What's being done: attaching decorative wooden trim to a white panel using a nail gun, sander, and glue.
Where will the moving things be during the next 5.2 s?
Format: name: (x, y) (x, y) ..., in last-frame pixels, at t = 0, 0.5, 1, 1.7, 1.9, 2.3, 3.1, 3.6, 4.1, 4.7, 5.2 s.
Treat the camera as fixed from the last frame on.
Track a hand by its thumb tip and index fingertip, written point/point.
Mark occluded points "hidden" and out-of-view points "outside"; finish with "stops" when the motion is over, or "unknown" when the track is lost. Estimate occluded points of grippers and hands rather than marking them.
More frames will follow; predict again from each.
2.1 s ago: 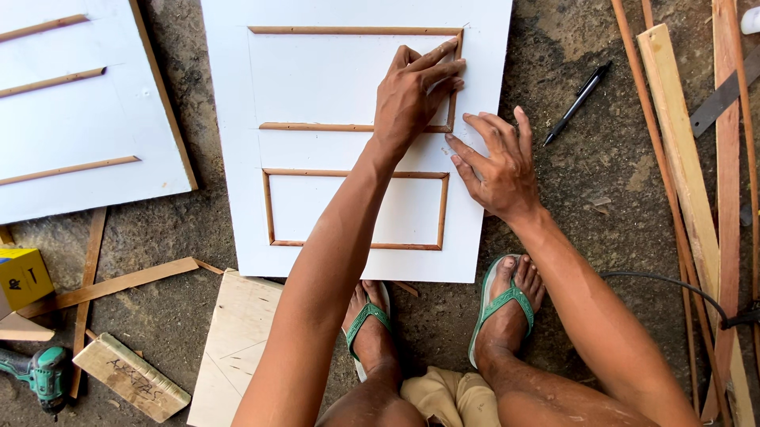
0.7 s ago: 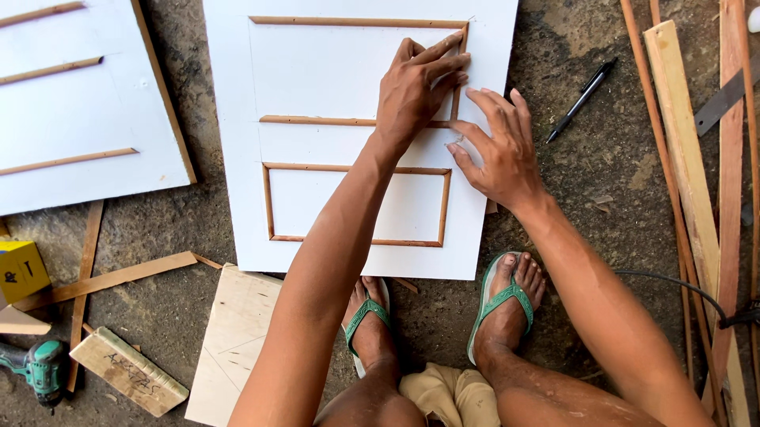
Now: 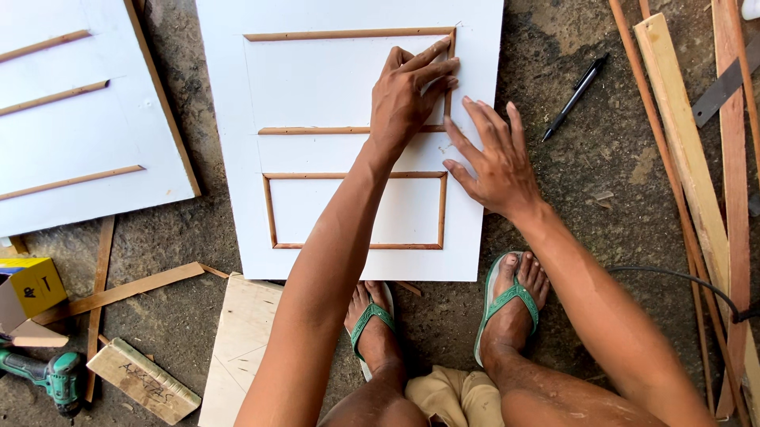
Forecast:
right hand: (445, 160)/(448, 118) (453, 160)/(449, 124) (452, 163)/(448, 132) (443, 165)/(442, 138) (458, 155)/(456, 132) (452, 156)/(453, 132) (456, 161)/(457, 137) (456, 160)/(456, 132) (458, 165)/(461, 129) (512, 154)/(504, 143) outside

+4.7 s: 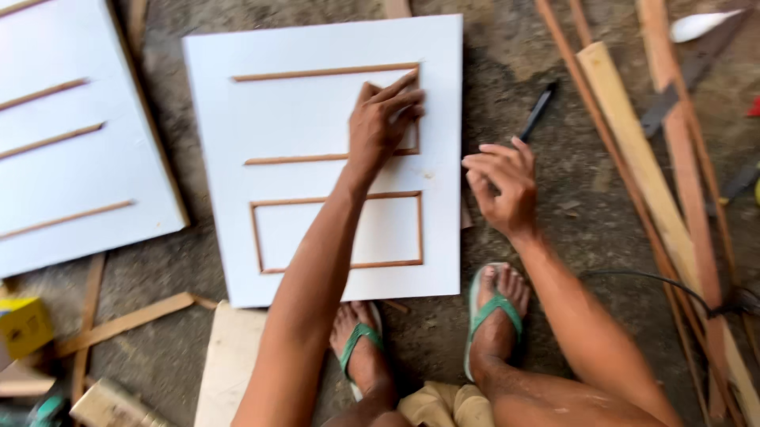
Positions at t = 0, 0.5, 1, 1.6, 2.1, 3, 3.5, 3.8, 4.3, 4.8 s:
small white glue bottle: (698, 25) (698, 25) (687, 21) (465, 161) (445, 159) (434, 159) (427, 158) (423, 157) (423, 155) (414, 149)
right hand: (475, 170)/(469, 162) (687, 45)/(717, 36) (698, 19)/(693, 32) (459, 170)/(464, 153) (443, 170)/(446, 150) (434, 167)/(436, 153) (430, 167)/(434, 156) (429, 166)/(433, 158) (426, 163)/(435, 153) (411, 155)/(424, 143)

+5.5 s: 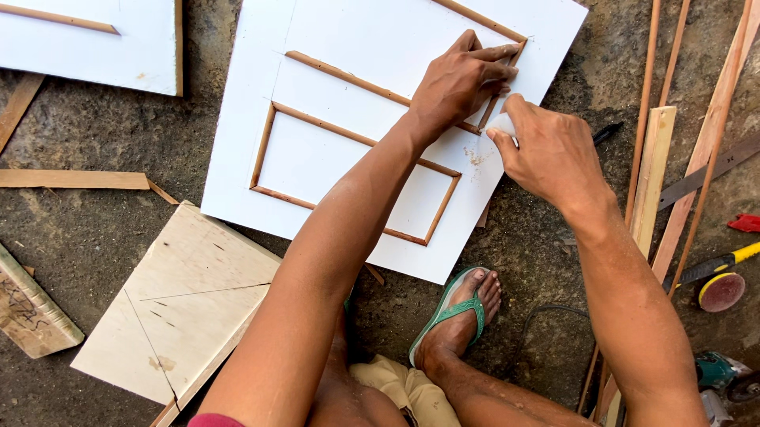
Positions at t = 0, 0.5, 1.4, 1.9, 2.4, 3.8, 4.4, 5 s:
small white glue bottle: (502, 127) (512, 127) (511, 134) (513, 135) (511, 135) (523, 134) (518, 136) (511, 130)
right hand: (493, 131)/(516, 126) (500, 133)/(520, 127) (498, 138)/(518, 130) (500, 140)/(519, 133) (499, 138)/(517, 134) (508, 138)/(523, 136) (502, 139)/(522, 136) (496, 133)/(518, 126)

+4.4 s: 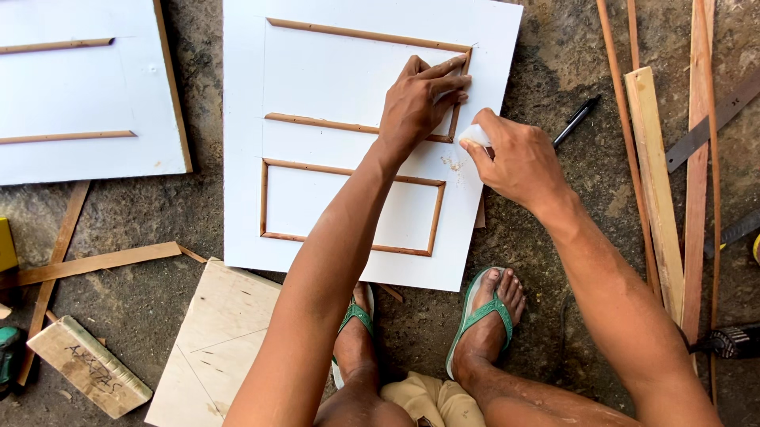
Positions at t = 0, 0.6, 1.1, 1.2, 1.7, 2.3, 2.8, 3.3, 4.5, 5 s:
small white glue bottle: (476, 136) (469, 133) (465, 131) (465, 131) (544, 148) (532, 166) (492, 119) (495, 152) (548, 197) (548, 197)
left hand: (464, 94)/(468, 81) (462, 93)/(468, 81) (462, 93)/(468, 81) (461, 94)/(467, 81) (467, 91)/(471, 77) (451, 166)/(456, 143) (461, 214)/(458, 211) (436, 216)/(425, 182) (415, 312)/(421, 298) (390, 340)/(391, 332)
right hand: (464, 143)/(481, 135) (457, 139)/(474, 128) (455, 138)/(473, 128) (456, 138)/(473, 129) (537, 146)/(545, 144) (541, 169)/(544, 162) (489, 125)/(502, 110) (486, 164)/(494, 152) (488, 239)/(502, 205) (470, 183)/(486, 151)

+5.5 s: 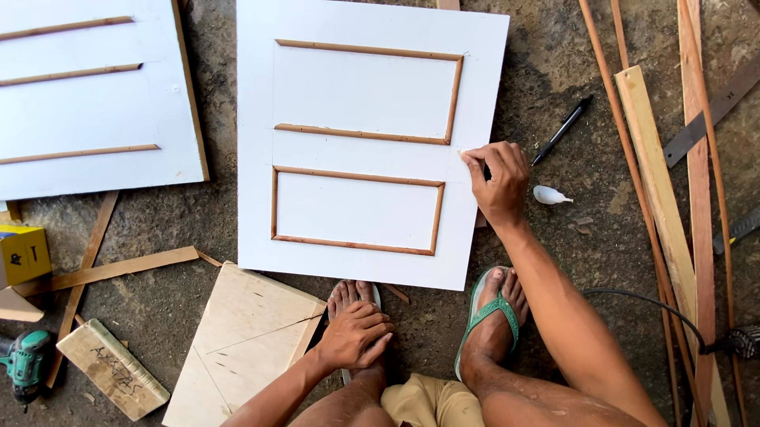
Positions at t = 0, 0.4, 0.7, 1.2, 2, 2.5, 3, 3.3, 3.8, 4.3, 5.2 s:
right hand: (464, 154)/(471, 155) (448, 141)/(453, 142) (457, 146)/(452, 130) (443, 161)/(442, 140) (445, 164)/(445, 136) (448, 166)/(448, 144) (445, 170)/(447, 147) (445, 164)/(451, 142) (430, 158)/(446, 137) (428, 162)/(441, 137) (437, 167)/(446, 132)

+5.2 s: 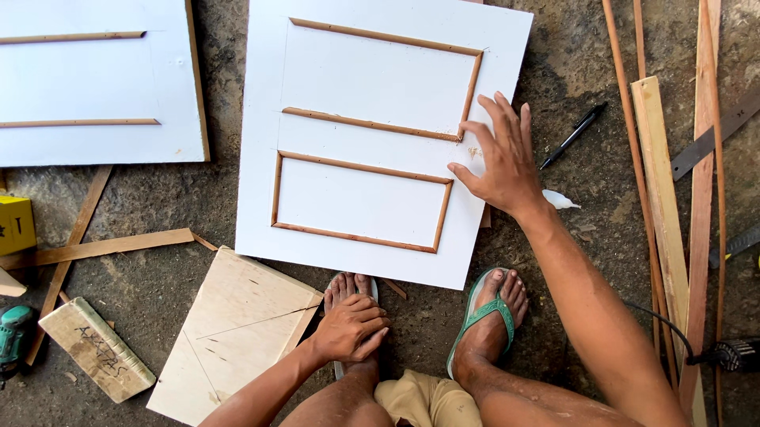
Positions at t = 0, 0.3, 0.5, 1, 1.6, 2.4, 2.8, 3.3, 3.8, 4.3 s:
right hand: (449, 165)/(461, 131) (451, 170)/(457, 132) (455, 172)/(463, 128) (461, 176)/(471, 132) (463, 179)/(463, 164) (463, 192)/(479, 152) (467, 193)/(492, 147) (465, 203)/(468, 165) (469, 197)/(489, 147) (456, 206)/(474, 154)

